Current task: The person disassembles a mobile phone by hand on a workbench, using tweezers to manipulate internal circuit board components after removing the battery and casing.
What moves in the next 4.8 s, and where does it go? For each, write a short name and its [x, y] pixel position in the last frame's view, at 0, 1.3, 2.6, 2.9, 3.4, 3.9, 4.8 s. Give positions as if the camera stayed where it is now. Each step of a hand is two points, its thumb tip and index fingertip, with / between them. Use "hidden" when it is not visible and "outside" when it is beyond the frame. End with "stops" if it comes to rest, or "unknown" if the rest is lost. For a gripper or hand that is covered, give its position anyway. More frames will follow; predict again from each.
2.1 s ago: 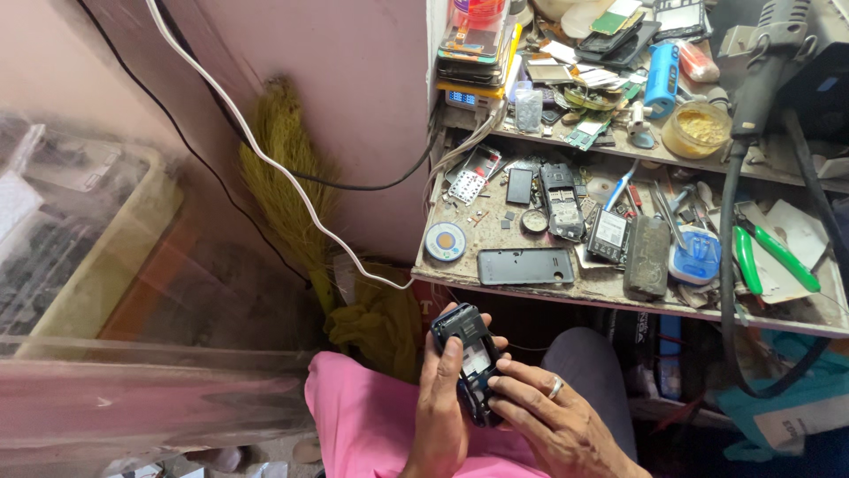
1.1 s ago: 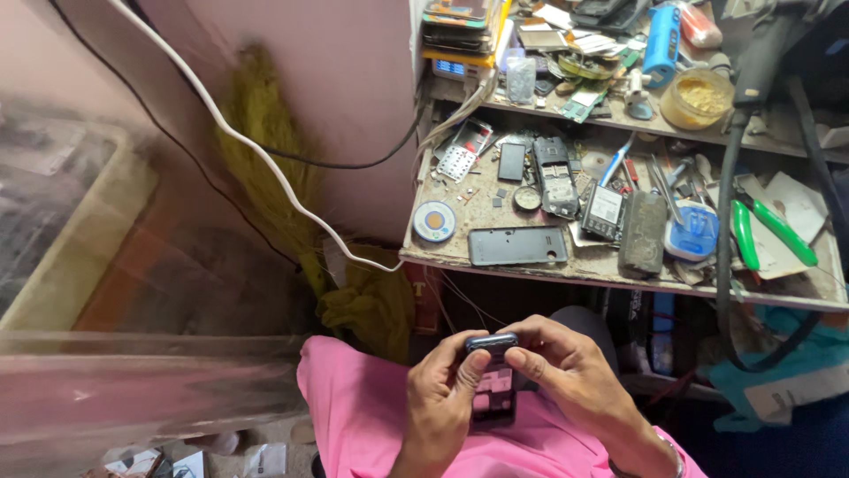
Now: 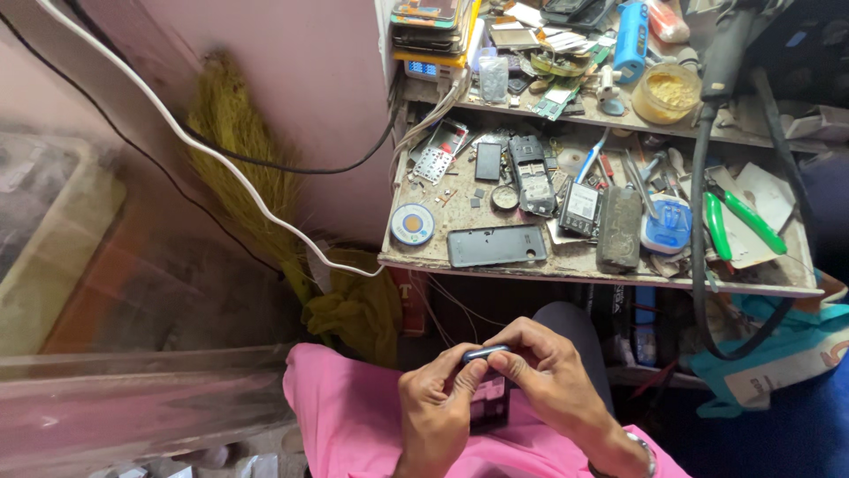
phone body with blue circuit board: [487, 382] [483, 366] [462, 343] [465, 347] [469, 353] [468, 356] [458, 353]
black phone inner frame: [488, 392] [484, 372] [465, 344] [468, 347] [473, 353] [475, 356] [542, 327]
left hand: [483, 360]/[481, 348] [482, 355]/[479, 338] [434, 328]/[479, 315] [437, 334]/[485, 320] [444, 339]/[490, 331] [440, 338]/[490, 335] [453, 341]/[459, 322]
right hand: [491, 357]/[489, 352] [490, 356]/[480, 345] [477, 417]/[470, 378] [477, 421]/[469, 387] [472, 428]/[472, 394] [480, 431]/[478, 403] [554, 389]/[553, 358]

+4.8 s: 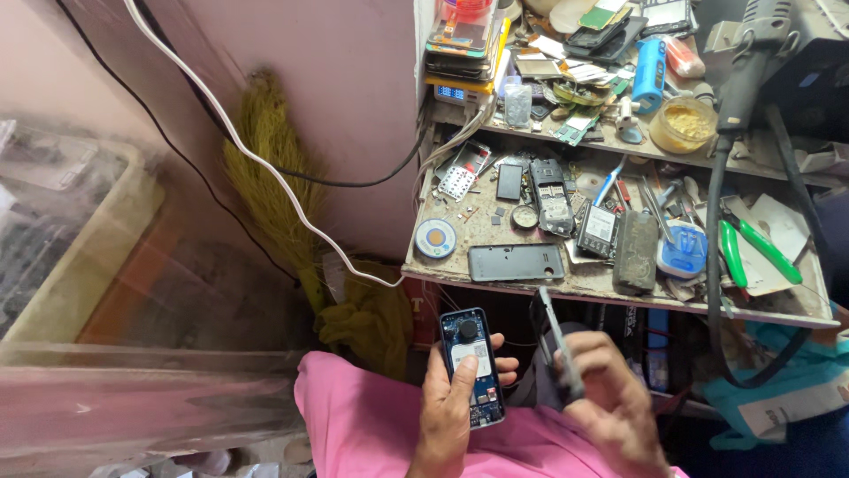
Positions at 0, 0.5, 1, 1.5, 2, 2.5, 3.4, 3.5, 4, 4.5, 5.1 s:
phone body with blue circuit board: [472, 368] [468, 370] [447, 365] [451, 370] [464, 376] [472, 399] [480, 389] [479, 391] [484, 400] [479, 387] [470, 362]
black phone inner frame: [557, 345] [564, 344] [534, 376] [532, 390] [556, 354] [528, 376] [509, 403] [509, 404] [491, 356] [508, 375] [504, 375]
left hand: [468, 355]/[474, 337] [484, 355]/[473, 335] [480, 354]/[456, 340] [483, 362]/[462, 348] [462, 359]/[466, 343] [473, 378]/[473, 370] [468, 370]/[472, 380] [469, 371]/[472, 380] [480, 383]/[479, 386] [473, 368]/[474, 361] [467, 345]/[468, 343]
right hand: [568, 406]/[568, 376] [633, 352]/[602, 348] [599, 377]/[552, 377] [571, 379]/[525, 385] [576, 373]/[544, 344] [543, 387]/[531, 351] [488, 370]/[492, 381] [487, 370]/[489, 380] [493, 352]/[483, 360] [493, 350]/[483, 355] [483, 361]/[482, 367]

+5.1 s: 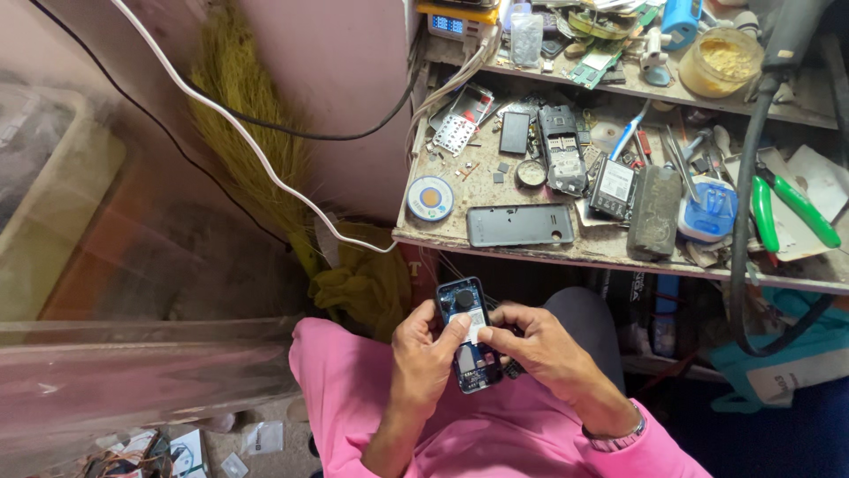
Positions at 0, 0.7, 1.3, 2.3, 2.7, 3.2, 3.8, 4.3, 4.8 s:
phone body with blue circuit board: [470, 335] [475, 361] [481, 384] [439, 355] [449, 346] [444, 333] [444, 335] [447, 346] [456, 359]
black phone inner frame: [505, 348] [498, 340] [476, 316] [529, 345] [518, 341] [455, 335] [453, 336] [451, 348] [460, 363]
left hand: [467, 317]/[468, 315] [448, 318]/[450, 319] [472, 343]/[464, 340] [449, 342]/[442, 326] [412, 329]/[457, 307] [408, 330]/[434, 290] [427, 331]/[441, 294] [419, 328]/[438, 303] [442, 339]/[444, 328]
right hand: [484, 333]/[482, 339] [484, 360]/[487, 362] [488, 342]/[485, 332] [539, 342]/[515, 318] [524, 345]/[496, 314] [450, 367]/[444, 327] [449, 369]/[441, 326] [481, 370]/[464, 370] [480, 359]/[470, 334]

